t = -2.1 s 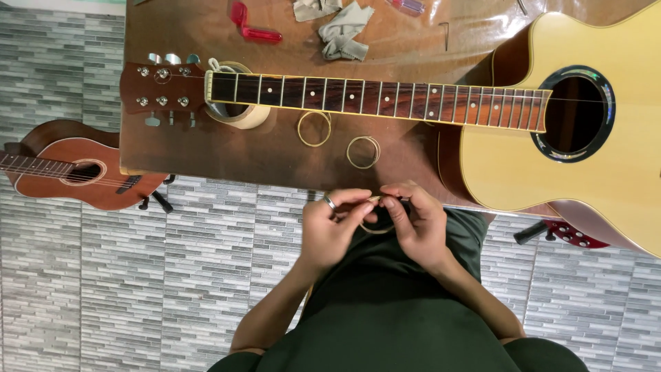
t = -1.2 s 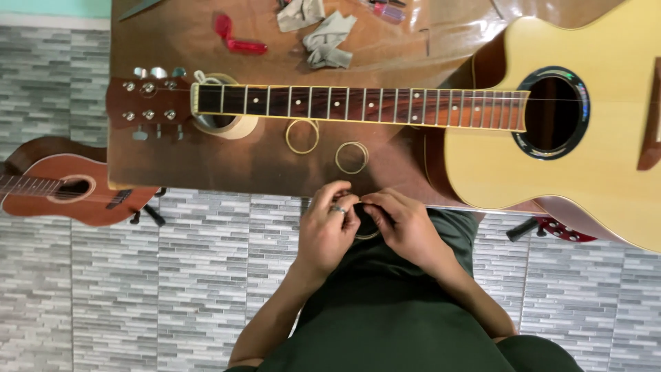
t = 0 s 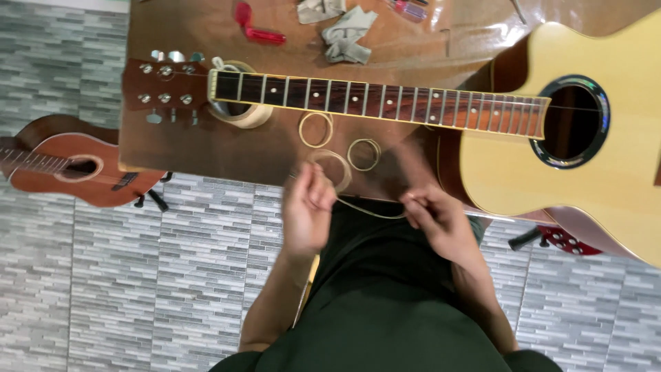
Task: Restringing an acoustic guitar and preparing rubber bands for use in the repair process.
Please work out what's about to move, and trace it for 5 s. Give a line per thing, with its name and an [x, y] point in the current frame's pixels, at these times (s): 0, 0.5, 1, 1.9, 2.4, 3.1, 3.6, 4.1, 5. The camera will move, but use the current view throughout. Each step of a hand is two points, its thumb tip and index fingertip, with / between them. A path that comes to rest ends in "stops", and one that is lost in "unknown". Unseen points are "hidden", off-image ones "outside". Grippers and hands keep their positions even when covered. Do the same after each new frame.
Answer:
bronze guitar string: [336, 186] [283, 208] [315, 204] [354, 212] [394, 205] [406, 202] [410, 201] [413, 203] [418, 198]
left hand: [306, 165]/[318, 168] [218, 157]/[228, 155] [254, 168]/[262, 180] [317, 186]/[328, 184] [385, 222]/[387, 205] [396, 222]/[397, 210] [393, 223]/[396, 209] [397, 212]/[402, 206] [409, 213]/[411, 199]
right hand: [408, 205]/[398, 197] [427, 223]/[431, 216] [385, 243]/[375, 248] [465, 237]/[466, 210] [415, 197]/[410, 194] [403, 218]/[400, 211] [418, 207]/[436, 196] [419, 208]/[425, 202] [416, 204]/[416, 188]

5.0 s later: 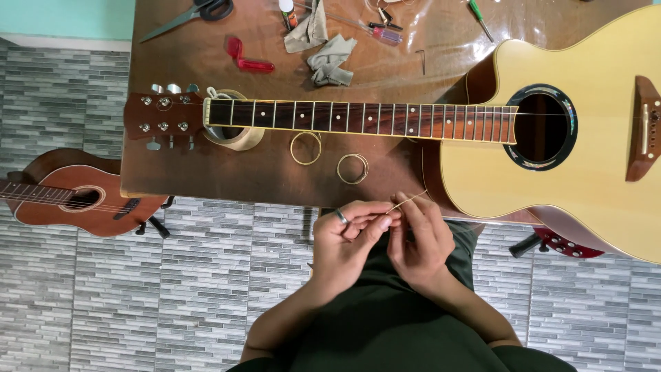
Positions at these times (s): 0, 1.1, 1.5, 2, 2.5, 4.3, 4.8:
bronze guitar string: [401, 204] [397, 185] [402, 205] [411, 213] [403, 203] [410, 250] [359, 202]
left hand: [392, 218]/[393, 205] [384, 198]/[387, 195] [392, 210]/[391, 204] [391, 213]/[388, 212] [390, 208]/[380, 198] [161, 200]/[169, 201] unknown
right hand: [400, 210]/[399, 195] [397, 189]/[395, 185] [409, 189]/[406, 191] [432, 190]/[424, 184] [431, 188]/[425, 183] [632, 218]/[617, 223] outside/[652, 171]

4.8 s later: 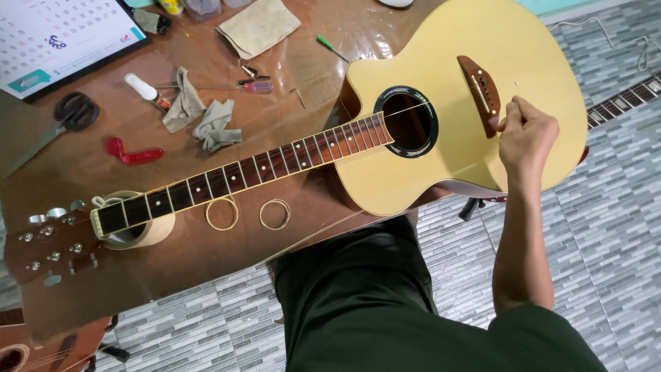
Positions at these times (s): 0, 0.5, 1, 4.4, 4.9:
bronze guitar string: [294, 244] [296, 235] [294, 202] [272, 165] [277, 132]
right hand: [512, 104]/[498, 128] [498, 121]/[499, 118] [486, 57]/[510, 49] [490, 95]/[498, 95] unknown

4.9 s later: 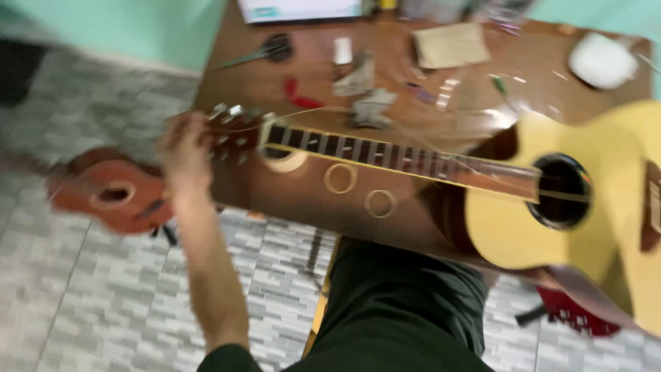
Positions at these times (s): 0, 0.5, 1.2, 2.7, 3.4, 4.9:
bronze guitar string: [408, 134] [391, 155] [362, 152] [355, 157] [359, 157] [340, 153]
left hand: [201, 135]/[203, 119] [247, 148]/[245, 148] [188, 121]/[189, 130] [185, 126]/[195, 119] [188, 123]/[194, 118] [172, 116]/[181, 118]

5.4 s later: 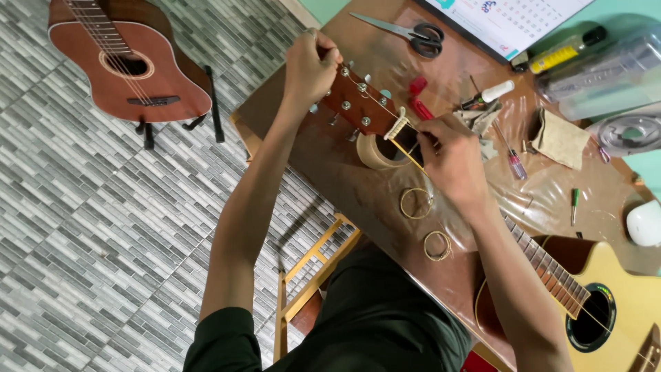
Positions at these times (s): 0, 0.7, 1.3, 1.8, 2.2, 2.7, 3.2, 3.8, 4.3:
bronze guitar string: [513, 232] [503, 219] [496, 218] [497, 218] [492, 216] [492, 222] stops
left hand: [328, 52]/[335, 56] [344, 57]/[345, 59] [334, 49]/[335, 57] stops
right hand: [421, 136]/[414, 129] [405, 124]/[402, 123] [397, 128]/[391, 120] [399, 128]/[391, 120] [376, 105]/[377, 112] [376, 96]/[366, 93] [366, 97]/[367, 89] [376, 107]/[362, 106] [353, 93]/[370, 108]

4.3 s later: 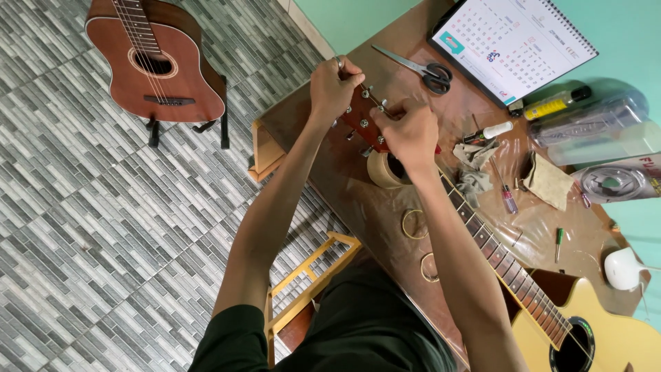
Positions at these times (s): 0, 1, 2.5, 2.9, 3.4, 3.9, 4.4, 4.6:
left hand: [361, 74]/[361, 77] [362, 74]/[362, 77] [371, 107]/[372, 107] [386, 98]/[384, 100] [385, 97]/[381, 99] [370, 111]/[374, 106] [369, 76]/[360, 89] [370, 78]/[369, 85]
right hand: [376, 113]/[391, 128] [381, 121]/[389, 118] [396, 106]/[394, 106] [386, 121]/[381, 118] [389, 114]/[380, 115] [387, 111]/[386, 108] [416, 130]/[406, 123] [432, 150]/[423, 140]

